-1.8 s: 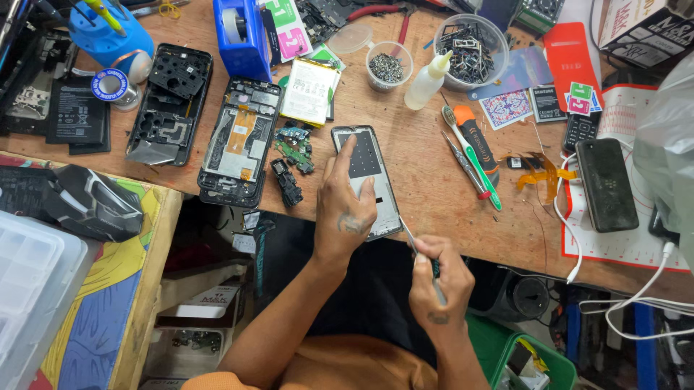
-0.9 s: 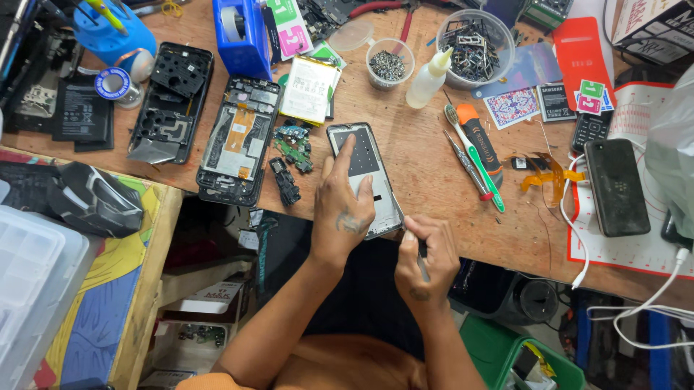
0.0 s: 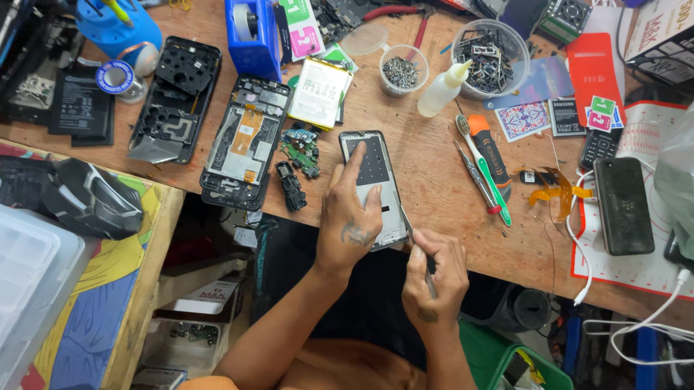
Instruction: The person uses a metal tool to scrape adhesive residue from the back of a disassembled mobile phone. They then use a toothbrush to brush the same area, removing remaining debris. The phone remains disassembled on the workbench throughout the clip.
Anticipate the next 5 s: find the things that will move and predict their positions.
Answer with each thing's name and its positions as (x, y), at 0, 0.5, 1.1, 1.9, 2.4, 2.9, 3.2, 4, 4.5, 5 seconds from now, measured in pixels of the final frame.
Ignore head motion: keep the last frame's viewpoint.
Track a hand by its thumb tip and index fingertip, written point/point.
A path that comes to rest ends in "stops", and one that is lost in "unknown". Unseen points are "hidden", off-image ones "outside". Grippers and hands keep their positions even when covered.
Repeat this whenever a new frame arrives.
silver and black phone frame: (374, 190) (370, 192) (371, 193) (376, 204) (382, 220) (380, 216) (382, 214) (376, 207) stops
thin metal scraping tool: (420, 251) (410, 212) (411, 211) (419, 201) (421, 208) (424, 205) (430, 205) (434, 202) (440, 187) (439, 186)
left hand: (375, 189)/(360, 144) (374, 190)/(360, 143) (374, 189)/(361, 143) (378, 202)/(361, 139) (395, 195)/(363, 135) (391, 199)/(362, 141) (394, 198)/(356, 146) (403, 201)/(366, 142) stops
right hand: (418, 245)/(416, 233) (409, 206)/(407, 195) (408, 205)/(407, 195) (417, 196)/(417, 191) (421, 202)/(419, 188) (422, 204)/(423, 192) (428, 199)/(426, 188) (430, 194)/(429, 184) (433, 187)/(429, 176) (434, 189)/(430, 179)

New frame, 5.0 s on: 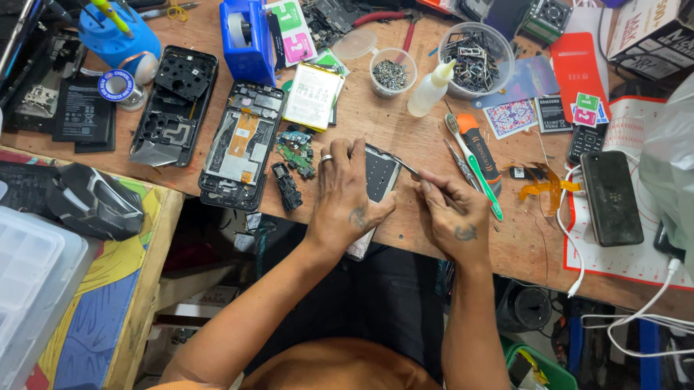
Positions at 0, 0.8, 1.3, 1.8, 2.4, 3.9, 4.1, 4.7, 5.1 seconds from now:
thin metal scraping tool: (429, 183) (433, 185) (426, 185) (418, 187) (423, 188) (418, 181) (415, 179) stops
right hand: (425, 186)/(421, 177) (426, 185)/(421, 174) (418, 184)/(415, 173) (413, 186)/(412, 174) (418, 185)/(415, 175) (415, 185)/(413, 174) (410, 183)/(408, 171) stops

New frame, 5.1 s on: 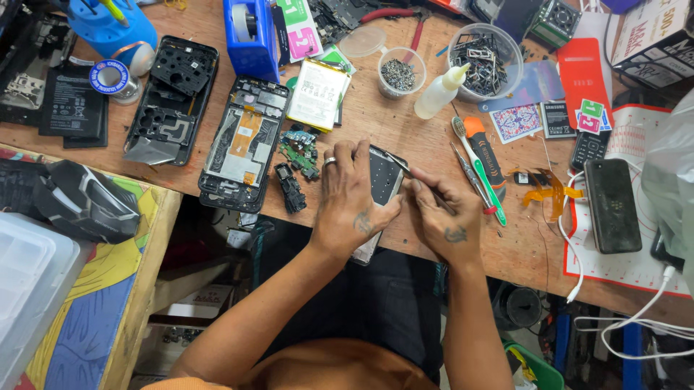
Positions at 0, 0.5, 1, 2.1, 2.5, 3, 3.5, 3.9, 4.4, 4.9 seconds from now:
thin metal scraping tool: (419, 180) (418, 181) (432, 195) (429, 197) (429, 197) (429, 197) (418, 190) (422, 190) (430, 202) (423, 193)
left hand: (398, 196)/(362, 140) (398, 198)/(362, 141) (397, 222)/(381, 154) (397, 221)/(381, 156) (401, 223)/(380, 147) (398, 217)/(378, 155) stops
right hand: (416, 185)/(413, 171) (414, 186)/(412, 171) (429, 200)/(426, 188) (424, 198)/(421, 185) (423, 198)/(421, 184) (421, 197)/(420, 184) (417, 194)/(415, 183) (418, 197)/(418, 187) (423, 195)/(422, 183) (420, 191)/(416, 183)

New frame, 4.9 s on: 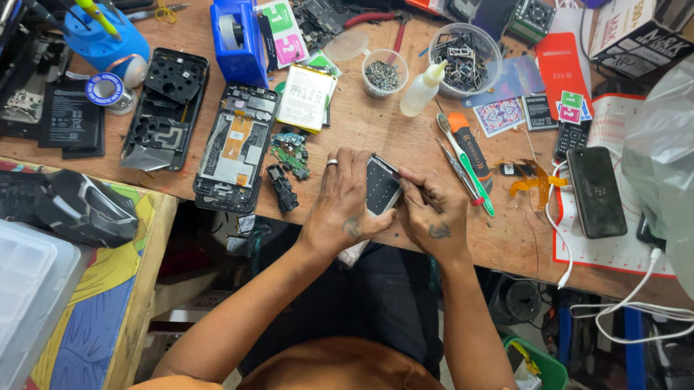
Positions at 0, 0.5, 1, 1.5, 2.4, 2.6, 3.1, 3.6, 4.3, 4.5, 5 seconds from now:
silver and black phone frame: (363, 209) (364, 201) (365, 199) (365, 199) (367, 208) (374, 219) (372, 228) (387, 176) (350, 178) (349, 177) (354, 172)
thin metal scraping tool: (411, 186) (435, 204) (445, 195) (433, 200) (478, 199) (467, 198) (474, 215) (472, 188) (433, 235) (443, 242) (464, 239)
left hand: (389, 214)/(367, 154) (390, 221)/(379, 166) (389, 222)/(383, 169) (390, 222)/(382, 167) (388, 235)/(393, 174) (393, 249)/(406, 188) (393, 261)/(402, 194) (388, 233)/(369, 188) (358, 194)/(353, 185) (359, 188)/(348, 171) (360, 188)/(349, 155)
right hand: (407, 185)/(404, 177) (432, 197)/(431, 188) (438, 190)/(433, 181) (428, 190)/(426, 182) (467, 199)/(460, 182) (446, 200)/(446, 187) (471, 209)/(453, 222) (455, 205)/(458, 196) (425, 251)/(414, 238) (428, 272)/(422, 238) (452, 230)/(457, 219)

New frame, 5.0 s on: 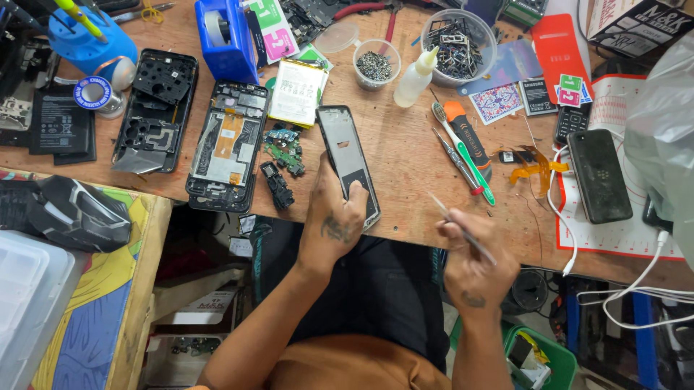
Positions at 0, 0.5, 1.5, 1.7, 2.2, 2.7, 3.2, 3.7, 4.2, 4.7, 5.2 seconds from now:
thin metal scraping tool: (463, 230) (420, 250) (413, 252) (414, 254) (404, 257) (402, 249) (402, 246) (400, 235) (396, 227) (407, 246) (403, 236)
left hand: (355, 183)/(343, 150) (352, 179)/(335, 152) (366, 198)/(350, 160) (365, 198)/(351, 162) (364, 192)/(350, 156) (349, 173)/(336, 144) (346, 174)/(338, 144) (349, 175)/(338, 145) (347, 174)/(335, 144) (345, 175)/(323, 135) (345, 174)/(326, 141)
right hand: (450, 221)/(455, 210) (408, 240)/(422, 243) (403, 243)/(416, 250) (403, 243)/(417, 248) (396, 256)/(404, 255) (393, 244)/(404, 247) (394, 243)/(403, 245) (392, 233)/(401, 237) (388, 224)/(398, 232) (397, 239)/(408, 241) (393, 227)/(405, 233)

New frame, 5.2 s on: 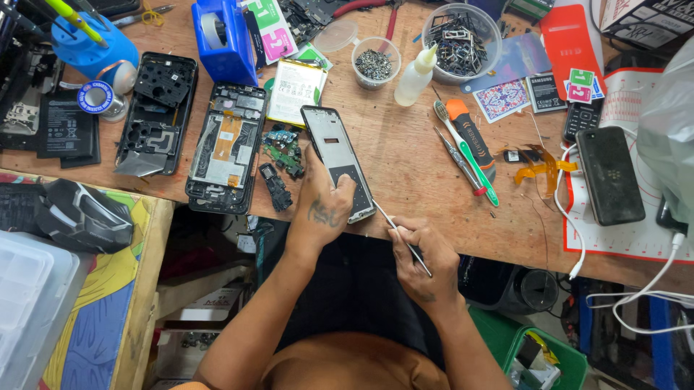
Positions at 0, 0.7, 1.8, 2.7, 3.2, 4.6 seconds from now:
thin metal scraping tool: (402, 238) (401, 236) (403, 229) (399, 232) (399, 246) (392, 228)
left hand: (344, 175)/(325, 143) (346, 171)/(304, 135) (342, 173)/(325, 139) (343, 176)/(323, 144) (344, 177)/(327, 144) (344, 179)/(299, 128)

